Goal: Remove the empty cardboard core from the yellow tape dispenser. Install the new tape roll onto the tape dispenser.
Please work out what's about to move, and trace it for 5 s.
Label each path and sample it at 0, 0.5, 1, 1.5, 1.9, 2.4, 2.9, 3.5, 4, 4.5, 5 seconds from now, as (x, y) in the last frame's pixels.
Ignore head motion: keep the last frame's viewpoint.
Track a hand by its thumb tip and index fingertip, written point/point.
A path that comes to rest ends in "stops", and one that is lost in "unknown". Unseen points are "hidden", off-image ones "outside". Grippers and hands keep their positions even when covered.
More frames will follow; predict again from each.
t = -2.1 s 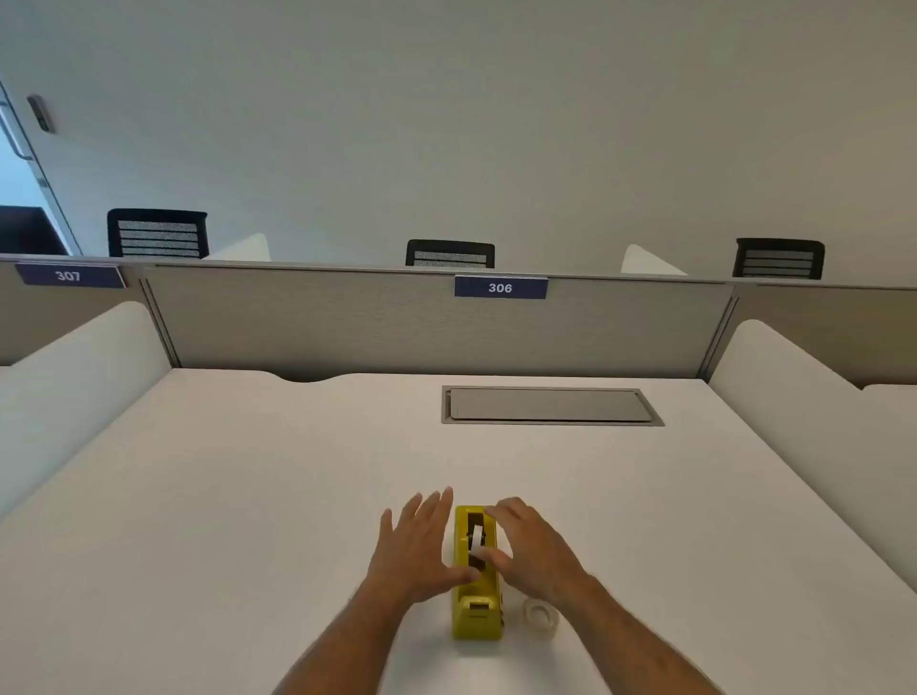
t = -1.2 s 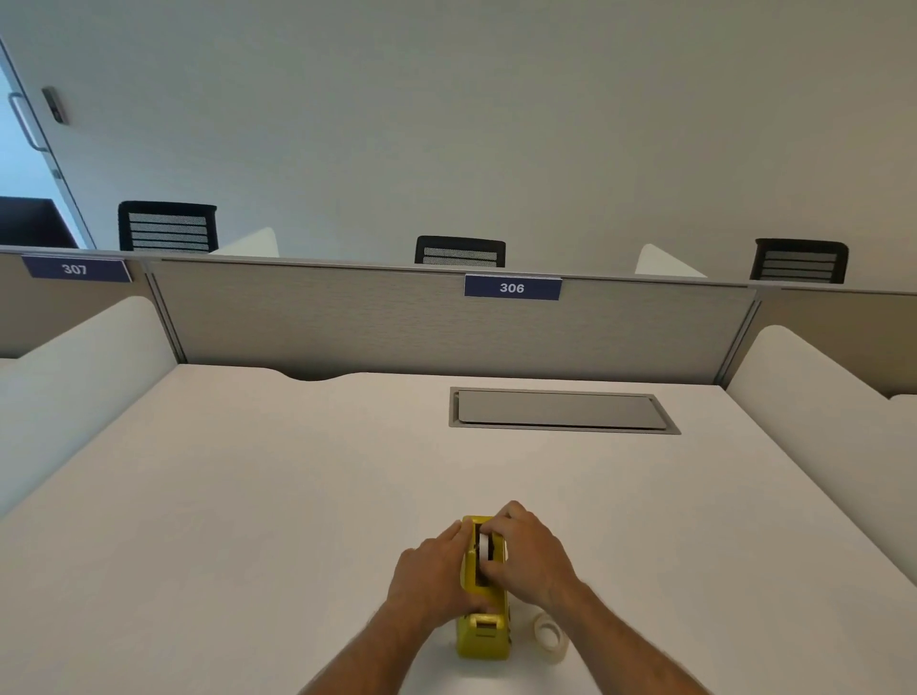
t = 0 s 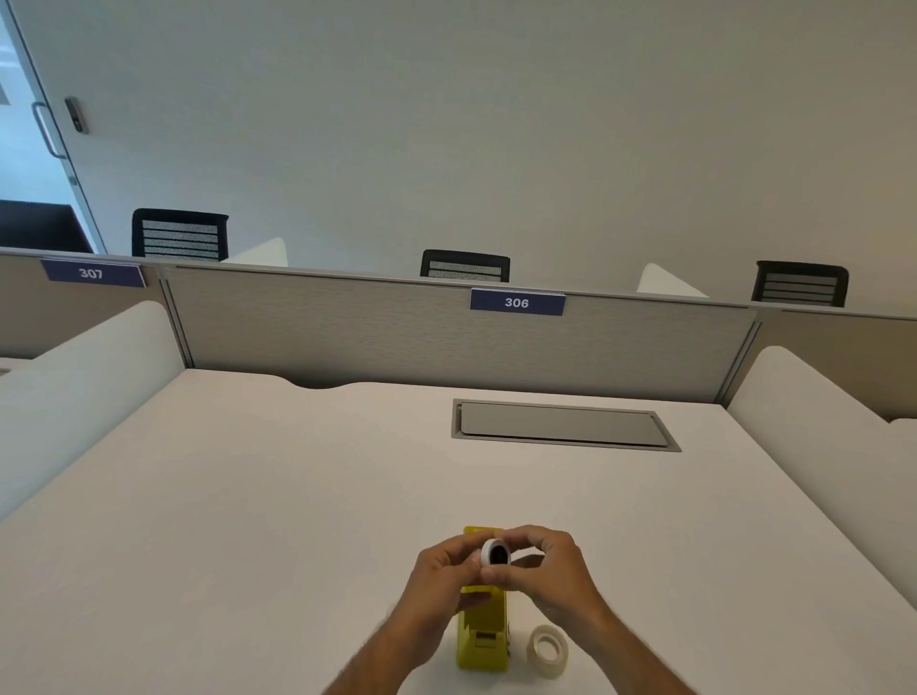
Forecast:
empty white cardboard tape core: (496, 555) (496, 566) (494, 578) (513, 573) (544, 570) (549, 589) (541, 605) stops
new clear tape roll: (547, 649) (547, 649) (547, 649) (547, 649) (547, 649) (547, 649) (547, 649) (525, 605) (509, 574) (505, 581) (498, 574)
black dispenser spindle: (499, 555) (498, 564) (492, 563) (487, 561) (480, 563) (486, 567) (485, 570) (484, 571) (498, 573) (496, 578) (489, 569)
left hand: (482, 554)/(502, 539) (483, 561)/(508, 548) (482, 570)/(500, 558) (475, 563)/(487, 554) (467, 562)/(473, 549) (475, 569)/(479, 554) (475, 571)/(477, 557) (476, 574)/(476, 558) (491, 578)/(490, 557) (493, 589)/(499, 565) (484, 581)/(495, 554)
right hand: (480, 575)/(491, 545) (486, 570)/(487, 548) (485, 574)/(486, 560) (504, 562)/(509, 552) (533, 585)/(542, 559) (528, 604)/(551, 587) (518, 609)/(546, 580) (513, 620)/(523, 584) (498, 602)/(508, 559) (496, 611)/(503, 567) (491, 609)/(496, 558)

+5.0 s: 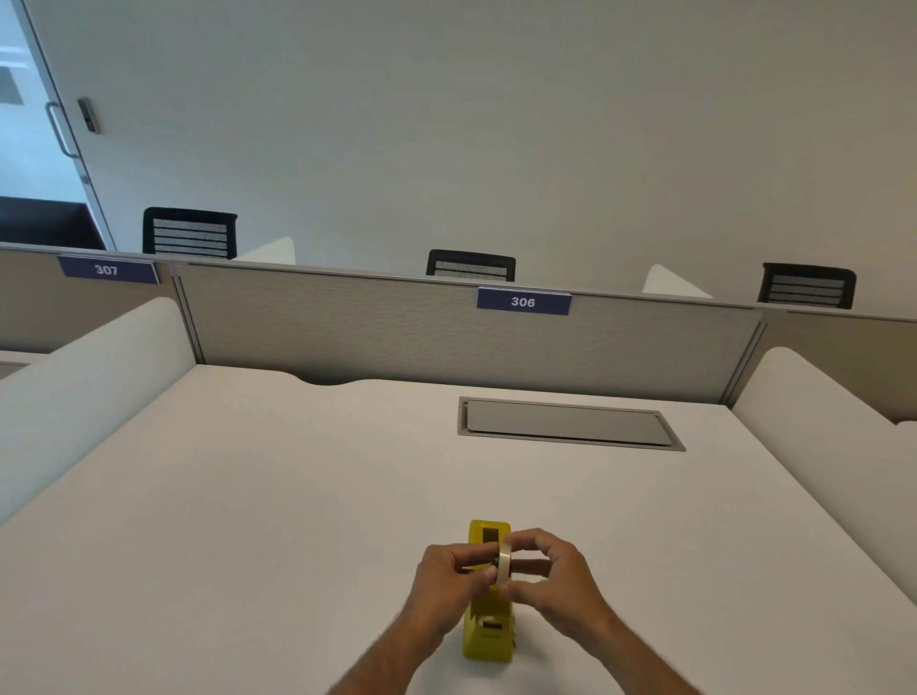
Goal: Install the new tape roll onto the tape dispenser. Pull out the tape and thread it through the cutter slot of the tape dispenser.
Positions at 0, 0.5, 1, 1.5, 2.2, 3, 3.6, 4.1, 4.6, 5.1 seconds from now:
new clear tape roll: (504, 566) (497, 553) (492, 549) (493, 549) (492, 559) stops
left hand: (491, 572)/(501, 546) (501, 586)/(467, 516) (507, 601)/(474, 521) (507, 602)/(473, 520) (506, 603)/(473, 521) (496, 571)/(489, 524) (498, 575)/(492, 531) stops
right hand: (497, 599)/(503, 550) (485, 578)/(494, 536) (487, 572)/(486, 530) (488, 570)/(489, 527) (486, 578)/(482, 532) (483, 565)/(479, 540) (490, 551)/(479, 541) (487, 560)/(484, 549) stops

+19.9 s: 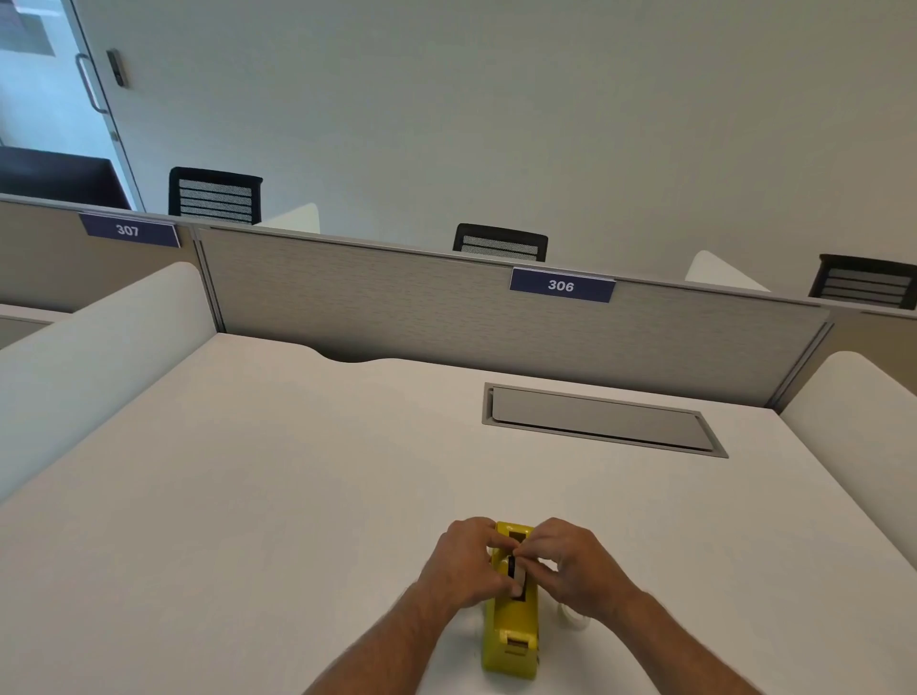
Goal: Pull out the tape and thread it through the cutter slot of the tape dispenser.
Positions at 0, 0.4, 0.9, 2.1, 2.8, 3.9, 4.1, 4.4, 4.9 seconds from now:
left hand: (526, 589)/(521, 542) (526, 590)/(523, 545) (528, 590)/(524, 543) (523, 592)/(517, 543) (524, 592)/(517, 542) (508, 603)/(505, 522) stops
right hand: (520, 563)/(513, 556) (515, 566)/(514, 556) (517, 558)/(513, 557) (515, 569)/(513, 555) (518, 561)/(516, 563) (516, 579)/(522, 584) (517, 579)/(522, 584) (517, 593)/(521, 599) (517, 623)/(523, 626)

